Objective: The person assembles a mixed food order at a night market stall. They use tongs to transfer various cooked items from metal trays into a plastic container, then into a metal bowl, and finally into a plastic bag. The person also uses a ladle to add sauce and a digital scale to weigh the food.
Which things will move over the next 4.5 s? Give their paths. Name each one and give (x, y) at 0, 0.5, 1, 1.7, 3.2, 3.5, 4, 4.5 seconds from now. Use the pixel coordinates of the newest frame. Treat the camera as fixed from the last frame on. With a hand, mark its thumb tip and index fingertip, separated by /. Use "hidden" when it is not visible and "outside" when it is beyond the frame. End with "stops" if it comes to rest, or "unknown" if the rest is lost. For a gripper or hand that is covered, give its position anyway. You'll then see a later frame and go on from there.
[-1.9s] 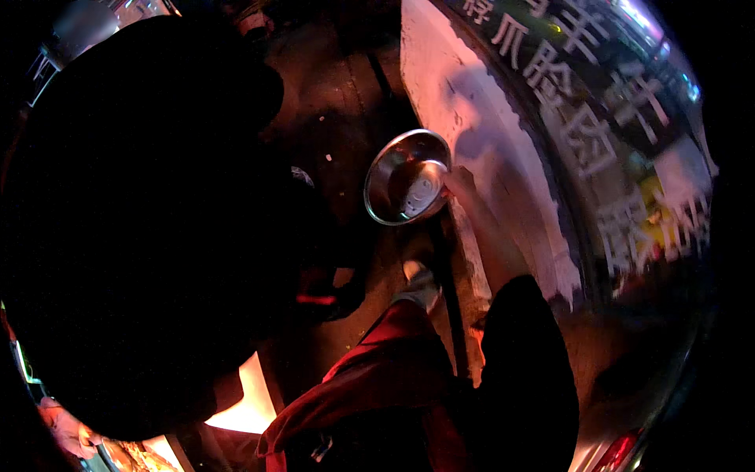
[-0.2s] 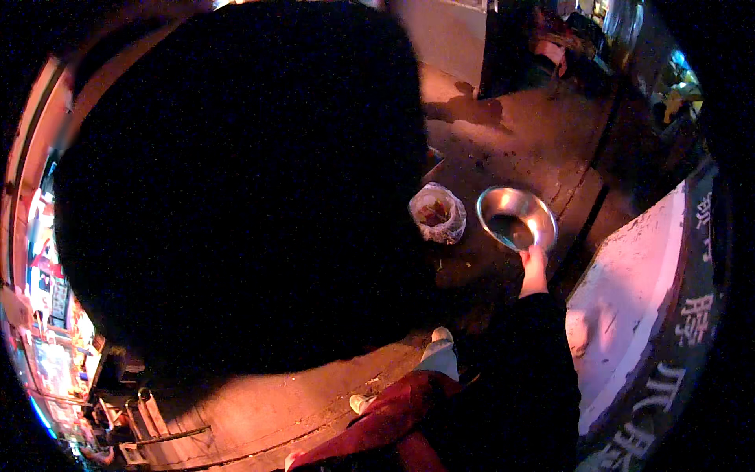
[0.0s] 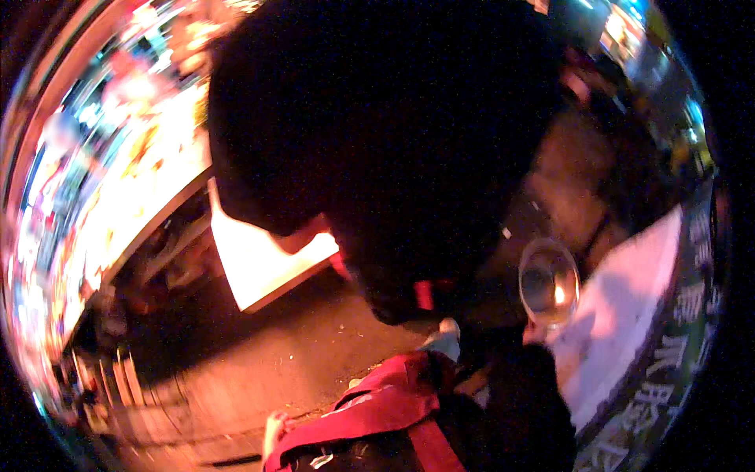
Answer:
steel mixing bowl: (549, 282) (397, 360) (217, 173) (229, 122) stops
long-handled metal ladle: hidden hidden (145, 180) (145, 180) (125, 179) (140, 178) (129, 155) (125, 169)
left hand: (287, 407)/(288, 405) (205, 339)/(207, 333) (161, 331)/(162, 328) (148, 291)/(150, 289) (137, 303)/(143, 300) (135, 301)/(141, 297) stops
right hand: (534, 330)/(532, 329) (440, 393)/(435, 390) (242, 202)/(244, 203) (191, 197)/(192, 199) (151, 195)/(151, 195) (165, 193)/(167, 187) (162, 170)/(163, 162) (193, 165)/(191, 148)

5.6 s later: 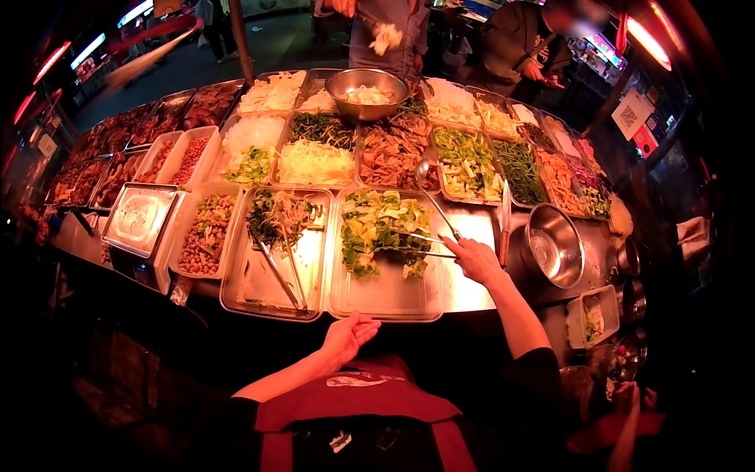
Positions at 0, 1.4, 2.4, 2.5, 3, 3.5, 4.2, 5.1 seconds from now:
metal serving tongs: (429, 245) (401, 238) (434, 250) (427, 271) (380, 226) (391, 233) (426, 250) (395, 227)
right hand: (458, 260)/(448, 239) (422, 255)/(414, 236) (445, 282)/(453, 250) (443, 300)/(448, 266) (405, 257)/(403, 234) (404, 259)/(408, 240) (435, 280)/(448, 252) (408, 256)/(413, 236)

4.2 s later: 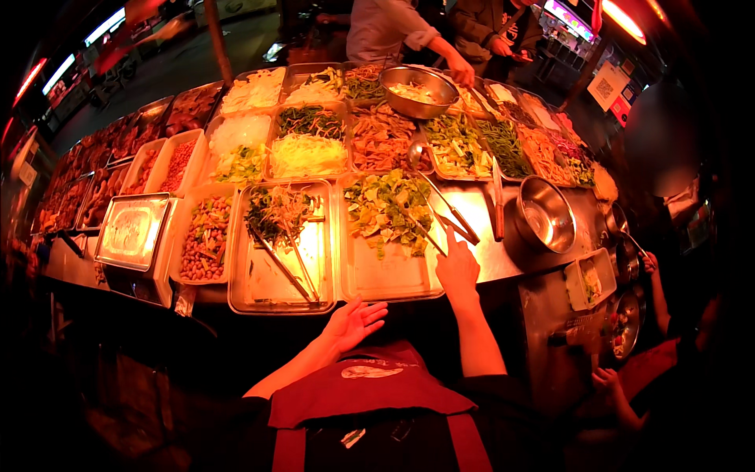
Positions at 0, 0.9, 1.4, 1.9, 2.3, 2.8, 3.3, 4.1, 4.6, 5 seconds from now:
metal serving tongs: (429, 229) (394, 210) (424, 216) (436, 209) (455, 201) (428, 221) (389, 255) (404, 257) stops
left hand: (358, 295)/(372, 303) (361, 296)/(371, 305) (359, 296)/(369, 303) (358, 295)/(368, 303) (357, 295)/(372, 302) (355, 297)/(365, 304) (331, 323)/(348, 317) (296, 310)/(310, 303) (238, 285)/(254, 273) (163, 329)/(176, 319)
right hand: (441, 256)/(451, 228) (411, 237)/(413, 217) (433, 242)/(440, 220) (452, 239)/(455, 217) (477, 203)/(470, 188) (459, 255)/(450, 224) (428, 262)/(426, 251) (420, 172)/(422, 169) (93, 73)/(126, 30) unknown

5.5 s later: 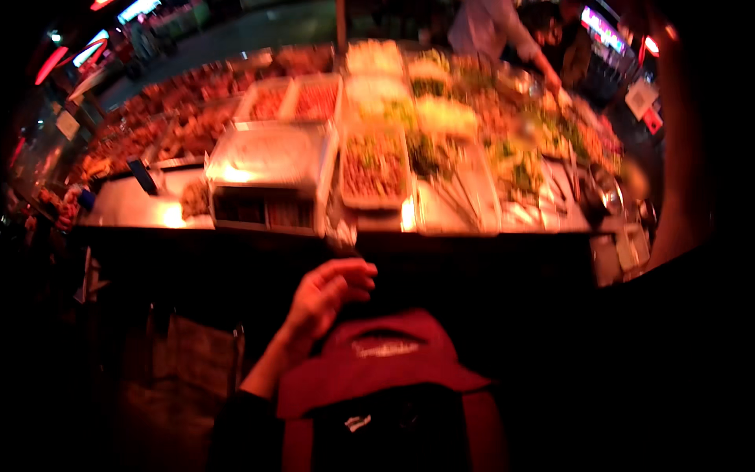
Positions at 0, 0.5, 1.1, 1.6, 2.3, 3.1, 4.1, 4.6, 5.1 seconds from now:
clear plastic bag: hidden hidden (495, 307) (476, 261) (477, 297) (471, 326) (500, 329) (510, 287) (534, 268)
steel bowl for tossing food: (634, 341) (634, 341) (634, 341) (634, 341) (634, 341) (634, 341) (517, 281) (522, 243) (546, 217)
left hand: (345, 281)/(362, 263) (383, 300)/(389, 280) (483, 291)/(482, 302) (427, 237)/(432, 253) (468, 300)/(458, 302) (416, 341)/(422, 339) (474, 232)/(485, 259) (459, 191)/(488, 219) (464, 154)/(496, 167)
right hand: outside (459, 172)/(448, 145) (501, 315)/(493, 291) (526, 286)/(507, 283) (488, 302)/(492, 308) (512, 352)/(514, 340) (543, 327)/(541, 328) (554, 294)/(554, 291) (587, 268)/(593, 264)

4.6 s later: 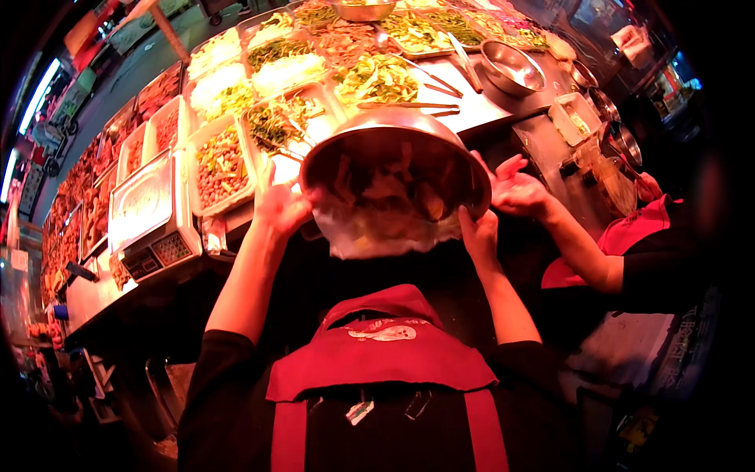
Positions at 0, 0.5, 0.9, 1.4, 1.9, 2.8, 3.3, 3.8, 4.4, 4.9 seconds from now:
clear plastic bag: (383, 230) (383, 203) (387, 197) (395, 196) (439, 215) (481, 142) (470, 237) (402, 223) (407, 208) (319, 31)
steel bowl for tossing food: (395, 171) (388, 135) (398, 128) (409, 123) (468, 119) (555, 64) stops
left hand: (270, 160)/(315, 170) (233, 129)/(280, 117) (228, 140)/(275, 131) (243, 133)/(289, 126) (370, 165)/(396, 159) (454, 128)/(453, 120) (456, 230)/(451, 225) (339, 223)/(333, 235) (311, 140)/(312, 120) outside
right hand: (460, 213)/(460, 209) (475, 171)/(487, 161) (486, 156)/(490, 152) (495, 159)/(499, 152) (505, 170)/(502, 169) (505, 116)/(511, 126) (477, 223)/(466, 222) (469, 198)/(473, 207) (450, 116)/(429, 107) outside

